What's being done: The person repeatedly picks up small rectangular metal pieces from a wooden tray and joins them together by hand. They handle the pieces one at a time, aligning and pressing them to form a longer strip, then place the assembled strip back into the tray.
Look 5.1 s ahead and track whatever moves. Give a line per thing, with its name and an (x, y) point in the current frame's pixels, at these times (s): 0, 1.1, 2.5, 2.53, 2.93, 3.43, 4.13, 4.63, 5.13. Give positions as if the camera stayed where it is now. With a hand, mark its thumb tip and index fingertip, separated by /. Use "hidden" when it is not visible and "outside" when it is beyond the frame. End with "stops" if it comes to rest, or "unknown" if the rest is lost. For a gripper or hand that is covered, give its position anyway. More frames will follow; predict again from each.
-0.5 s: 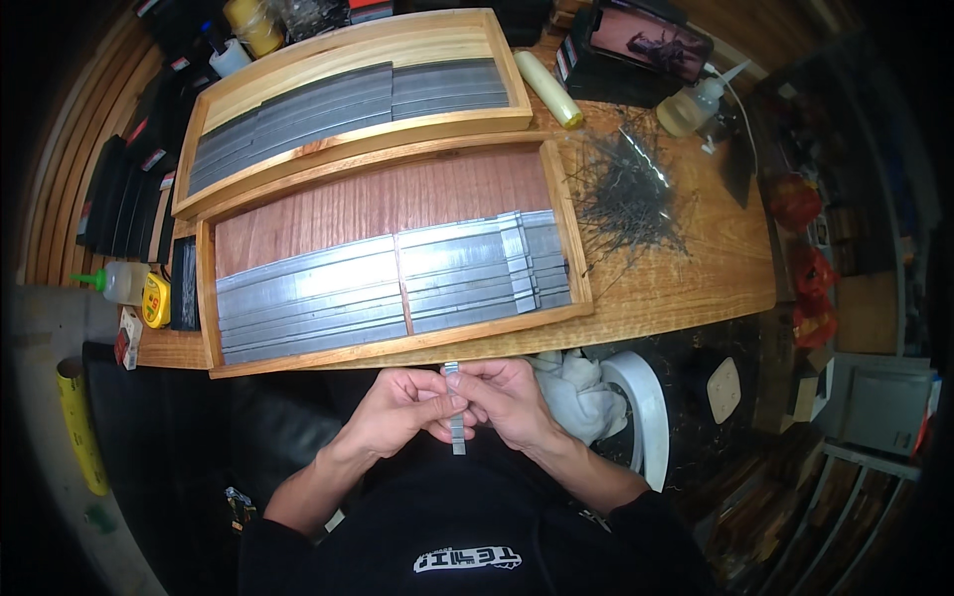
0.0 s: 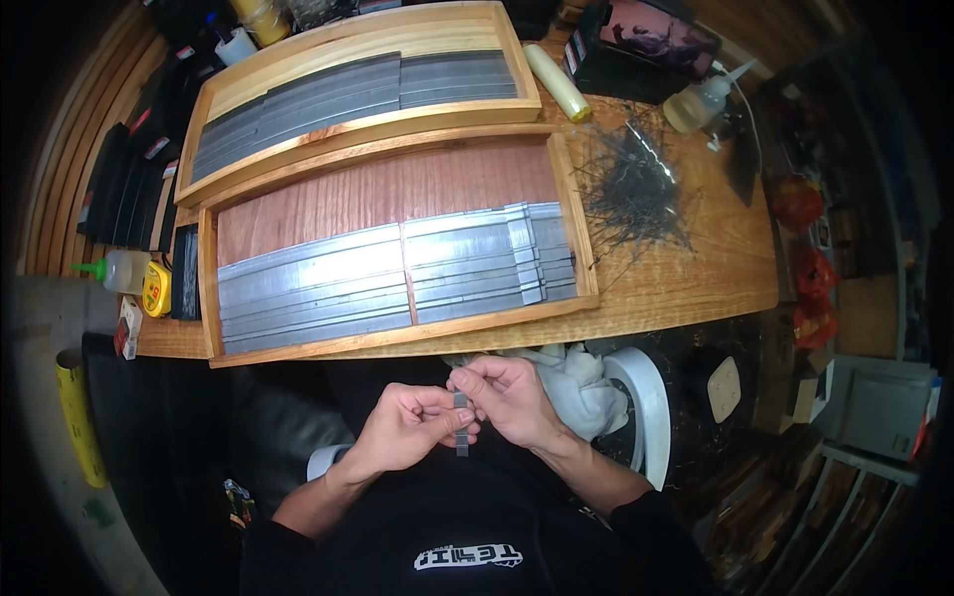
narrow strip of gray metal pieces: (461, 417) (452, 412) (452, 418) (452, 418) (451, 417) (449, 417) (431, 396) (428, 395) (437, 407)
left hand: (467, 415)/(476, 415) (458, 406)/(469, 401) (458, 416)/(469, 406) (457, 417)/(468, 406) (456, 413)/(467, 406) (455, 415)/(465, 408) (436, 401)/(446, 386) (429, 394)/(434, 370) (429, 390)/(435, 349)
right hand: (457, 378)/(452, 389) (449, 386)/(440, 375) (450, 397)/(440, 386) (450, 397)/(440, 386) (451, 397)/(438, 386) (448, 400)/(438, 390) (453, 404)/(466, 396) (448, 439)/(470, 427) (468, 447)/(486, 438)

